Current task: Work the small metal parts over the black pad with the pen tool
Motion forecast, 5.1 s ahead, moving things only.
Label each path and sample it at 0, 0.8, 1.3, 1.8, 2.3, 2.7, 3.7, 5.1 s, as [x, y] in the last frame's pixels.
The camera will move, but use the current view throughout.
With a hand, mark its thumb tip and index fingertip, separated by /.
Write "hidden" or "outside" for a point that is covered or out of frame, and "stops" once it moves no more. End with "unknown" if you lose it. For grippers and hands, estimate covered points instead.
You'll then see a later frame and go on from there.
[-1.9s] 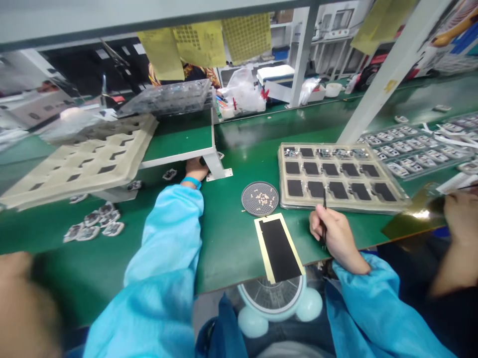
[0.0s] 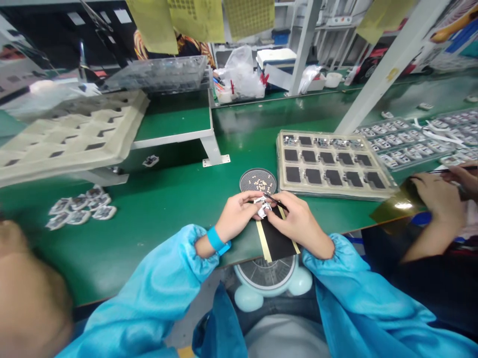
black pen-like tweezers: [278, 203] [291, 195] [290, 204] [288, 204] [316, 158] [330, 134] [320, 208] [297, 209]
small white plastic casing: [262, 207] [272, 211] [268, 206] [270, 208] [266, 203] [265, 204] [270, 213] [274, 213]
small dark circuit board: hidden hidden hidden hidden hidden hidden [296, 213] [274, 213]
left hand: [266, 206]/[266, 195] [273, 222]/[272, 202] [271, 213]/[268, 199] [274, 218]/[267, 197] [269, 209]/[266, 193] [272, 211]/[266, 196] [275, 213]/[275, 203] [275, 222]/[278, 203]
right hand: [269, 209]/[267, 203] [282, 201]/[283, 205] [276, 205]/[274, 200] [278, 205]/[275, 202] [314, 147]/[312, 147] [323, 141]/[327, 142] [301, 214]/[303, 214] [279, 216]/[284, 220]

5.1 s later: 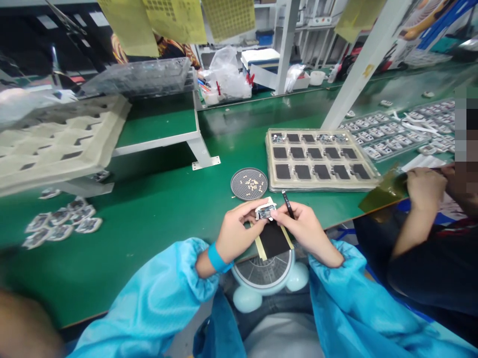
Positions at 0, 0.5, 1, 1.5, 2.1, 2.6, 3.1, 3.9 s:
black pen-like tweezers: [288, 206] [284, 203] [281, 202] [277, 209] [271, 212] [268, 174] [298, 206] [293, 206]
small white plastic casing: [265, 211] [266, 210] [264, 208] [264, 212] [260, 212] [203, 178] [150, 158] [140, 160]
small dark circuit board: [266, 212] [265, 211] [262, 209] [264, 213] [227, 192] [203, 179] hidden hidden
beige compartment tray: [52, 141] [52, 141] [52, 141] [52, 141] [52, 141] [52, 141] [52, 141] [38, 149]
left hand: [267, 220]/[269, 201] [271, 220]/[270, 203] [267, 214]/[266, 208] [262, 218]/[267, 215] [261, 217]/[265, 217] [205, 180]/[208, 179] [170, 161]/[163, 154] [55, 188]/[63, 187]
right hand: [271, 214]/[277, 218] [268, 213]/[270, 208] [264, 211]/[269, 210] [274, 215]/[272, 212] [271, 218]/[266, 216] [265, 177]/[264, 178] [288, 208]/[290, 208] [284, 208]/[285, 209]

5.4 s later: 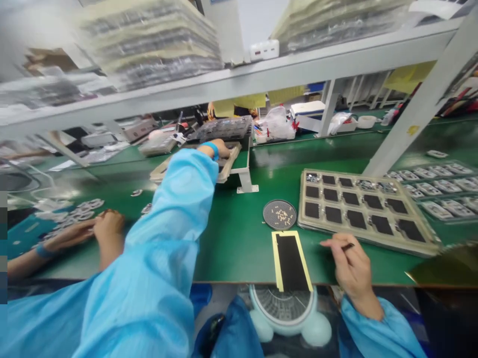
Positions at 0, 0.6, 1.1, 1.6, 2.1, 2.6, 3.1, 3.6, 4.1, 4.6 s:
black pen-like tweezers: [345, 248] [325, 238] [309, 230] [303, 230] [310, 240] [315, 236] [316, 242] [319, 246] [309, 239] [305, 235]
small white plastic casing: hidden [261, 200] [273, 240] [274, 241] [276, 251] [278, 242] [284, 252] stops
left hand: [230, 160]/[227, 156] [265, 194]/[266, 192] [276, 241]/[282, 236] [275, 241]/[279, 235] [279, 243]/[283, 238] [276, 250]/[277, 237] [285, 247]/[284, 244] [282, 246]/[286, 241] stops
right hand: [334, 248]/[324, 247] [306, 237]/[304, 236] [294, 232]/[293, 229] [294, 231]/[294, 231] [294, 242]/[293, 238] [302, 236]/[302, 234] [302, 240]/[302, 238] [300, 246]/[299, 243] [294, 245]/[294, 237] [292, 242]/[293, 236]

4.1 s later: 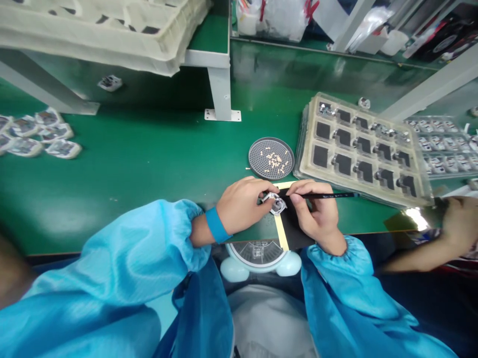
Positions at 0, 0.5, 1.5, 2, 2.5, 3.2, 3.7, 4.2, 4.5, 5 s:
black pen-like tweezers: [320, 196] [316, 191] [313, 208] [313, 212] [317, 211] [320, 216] [327, 198] [336, 197] [334, 197] [345, 206]
small white plastic casing: [274, 203] [275, 203] [275, 201] [275, 200] [275, 201] [276, 202] [276, 204] [274, 198] [275, 198] [280, 189]
left hand: [271, 199]/[278, 193] [272, 199]/[280, 194] [272, 200]/[280, 192] [273, 200]/[279, 193] [273, 200]/[278, 193] [273, 200]/[278, 193] [273, 203]/[279, 197] [280, 196]/[280, 190] [277, 192]/[283, 190] [276, 189]/[283, 176]
right hand: [292, 200]/[299, 192] [291, 197]/[296, 190] [290, 207]/[289, 203] [291, 211]/[292, 206] [293, 210]/[297, 206] [297, 212]/[298, 208] [307, 204]/[310, 202] [324, 202]/[323, 201] [321, 204]/[321, 201] [328, 206]/[330, 201]

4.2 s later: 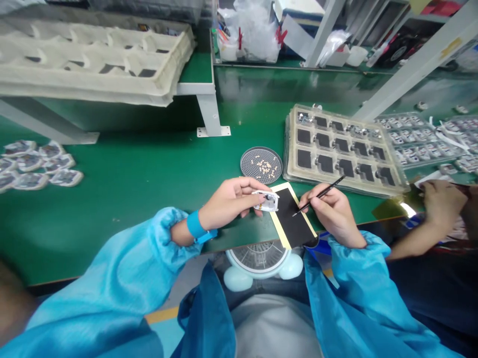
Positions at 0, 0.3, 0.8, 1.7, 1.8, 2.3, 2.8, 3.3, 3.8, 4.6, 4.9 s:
black pen-like tweezers: [321, 194] [319, 194] [328, 200] [313, 211] [311, 219] [315, 145] [317, 105] [315, 183] [291, 189] [294, 187] [294, 186]
small white plastic casing: [266, 201] [267, 201] [271, 192] [269, 188] [269, 189] [260, 183] [255, 192] [261, 193] [267, 189] [270, 194] [271, 192]
small dark circuit board: hidden hidden hidden hidden hidden hidden [302, 116] [284, 195] [267, 189] [270, 195] [271, 192]
left hand: [270, 198]/[271, 193] [267, 195]/[273, 192] [267, 192]/[272, 180] [264, 191]/[269, 177] [264, 190]/[268, 177] [264, 182]/[263, 173] [267, 188]/[261, 185] [265, 183]/[266, 185] [266, 196]/[270, 177] [269, 203]/[273, 181] [274, 203]/[273, 182]
right hand: [311, 199]/[311, 198] [310, 202]/[309, 199] [313, 202]/[314, 197] [283, 209]/[284, 205] [282, 215]/[284, 210] [350, 178]/[326, 180] [306, 116]/[313, 114] [291, 193]/[292, 192] [274, 190]/[277, 202] [277, 196]/[284, 206] [273, 197]/[279, 189]

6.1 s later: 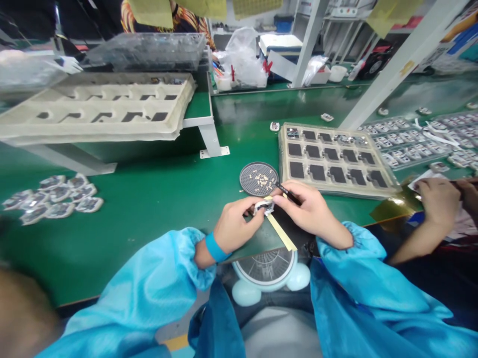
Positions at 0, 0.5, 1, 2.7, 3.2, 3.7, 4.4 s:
black pen-like tweezers: [288, 194] [270, 203] [263, 169] [296, 218] [319, 198] [309, 200] [286, 190]
black pad on yellow backing: [289, 225] [289, 225] [282, 221] [274, 236] stops
small white plastic casing: [264, 207] [259, 205] [246, 197] hidden hidden hidden hidden
small white plastic casing: hidden hidden hidden hidden hidden [192, 100] [246, 204]
small dark circuit board: [265, 207] [255, 202] [246, 197] hidden hidden hidden hidden
left hand: [263, 210]/[267, 207] [259, 209]/[265, 206] [243, 197]/[247, 199] [199, 171]/[189, 170] unknown
right hand: [273, 200]/[272, 197] [271, 206]/[263, 203] [268, 172]/[265, 175] [291, 221]/[283, 218] [306, 204]/[298, 211] [291, 205]/[290, 203] [267, 198]/[269, 197]

